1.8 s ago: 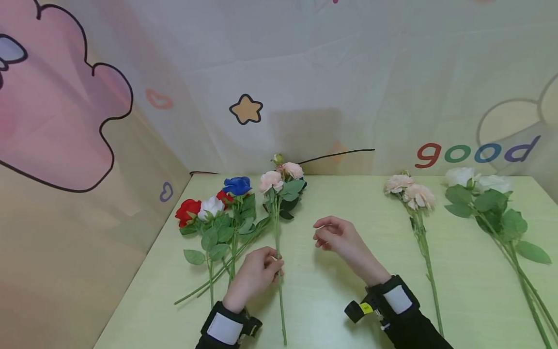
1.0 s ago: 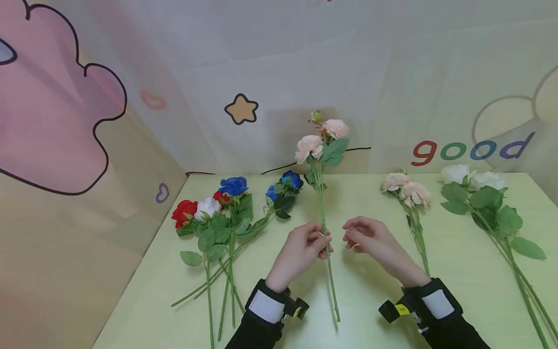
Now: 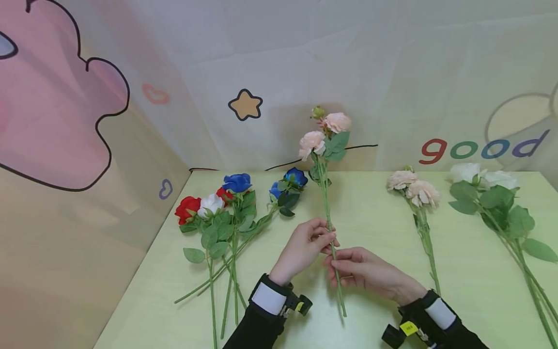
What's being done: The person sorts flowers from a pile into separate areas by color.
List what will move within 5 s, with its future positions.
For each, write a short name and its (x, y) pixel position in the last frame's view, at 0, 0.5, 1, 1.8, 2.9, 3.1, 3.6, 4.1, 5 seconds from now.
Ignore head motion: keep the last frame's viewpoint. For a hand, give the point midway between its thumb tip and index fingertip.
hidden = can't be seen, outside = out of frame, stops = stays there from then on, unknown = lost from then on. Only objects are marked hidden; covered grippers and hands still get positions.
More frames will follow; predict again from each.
pink peony stem with leaves: (323, 182) (323, 190) (355, 185) (394, 205) (392, 223) (392, 223) (400, 223) (409, 221) (406, 232)
left hand: (335, 230) (334, 227) (328, 224) (326, 227) (329, 228) (329, 228) (329, 228) (328, 227) (323, 224)
right hand: (330, 261) (336, 262) (368, 256) (425, 272) (418, 235) (410, 233) (412, 232) (417, 232) (410, 220)

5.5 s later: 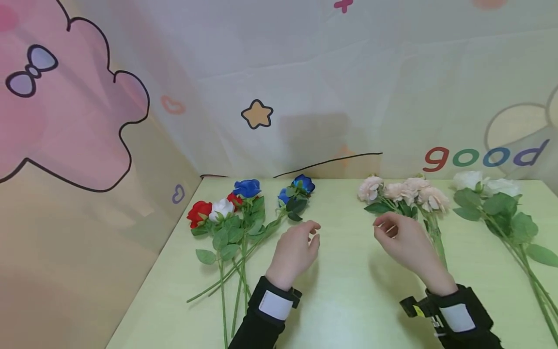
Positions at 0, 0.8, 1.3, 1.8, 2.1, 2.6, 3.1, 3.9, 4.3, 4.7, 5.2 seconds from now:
dark blue rose with thin stem: (280, 220) (280, 220) (280, 220) (280, 220) (280, 220) (282, 218) (285, 209) (273, 212) (276, 216) stops
left hand: (321, 228) (291, 238) (256, 251) (246, 255) (242, 257) (244, 260) (252, 257) (253, 256) (247, 256) (233, 263) (229, 268)
right hand: (373, 224) (334, 225) (304, 233) (302, 236) (302, 236) (304, 235) (305, 234) (304, 236) stops

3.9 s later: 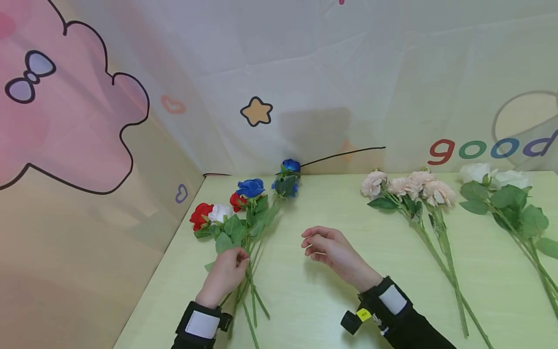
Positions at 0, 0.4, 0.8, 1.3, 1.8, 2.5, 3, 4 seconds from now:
white rose: (226, 242) (226, 242) (226, 242) (223, 245) (225, 243) (253, 223) (306, 198) (320, 200)
left hand: (256, 255) (250, 255) (236, 261) (232, 266) (235, 265) (263, 238) (314, 218) (328, 217)
right hand: (306, 234) (306, 233) (306, 234) (304, 236) (306, 237) (327, 234) (337, 235) (327, 250)

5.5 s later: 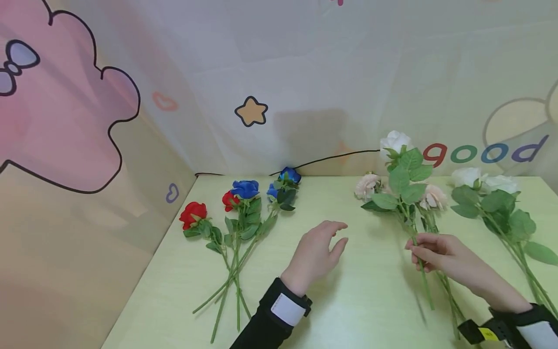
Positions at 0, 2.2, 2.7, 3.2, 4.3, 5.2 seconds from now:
white rose: (407, 202) hidden hidden (507, 223) stops
left hand: (346, 229) (352, 244) (349, 245) (338, 245) (261, 245) (245, 255)

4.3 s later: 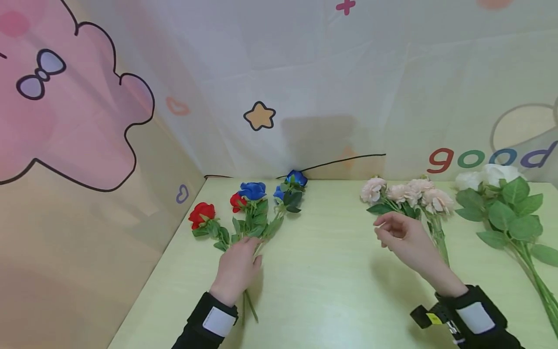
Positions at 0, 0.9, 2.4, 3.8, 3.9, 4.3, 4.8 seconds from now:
dark blue rose with thin stem: (278, 218) (278, 218) (262, 199) (285, 190) (286, 190) (285, 193) (304, 202)
blue rose with green stem: (265, 235) (260, 237) (249, 225) (282, 213) (280, 213) (262, 217) (234, 216)
left hand: (266, 245) (251, 255) (251, 248) (289, 242) (287, 243) (268, 245) (242, 241)
right hand: (372, 224) (335, 236) (335, 237) (291, 271) (292, 270) (296, 273) (312, 283)

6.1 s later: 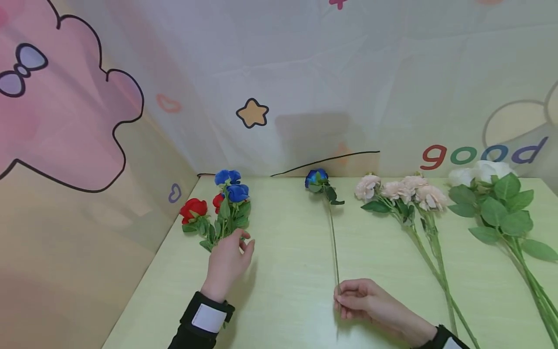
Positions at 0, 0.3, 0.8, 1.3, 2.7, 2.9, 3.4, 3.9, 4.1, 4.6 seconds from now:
left hand: (258, 237) (276, 240) (295, 231) (300, 227) (279, 226) (265, 225) (232, 229) (231, 239) (231, 242) (228, 238)
right hand: (336, 293) (342, 297) (341, 271) (330, 264) (320, 245) (311, 242) (288, 233) (280, 237) stops

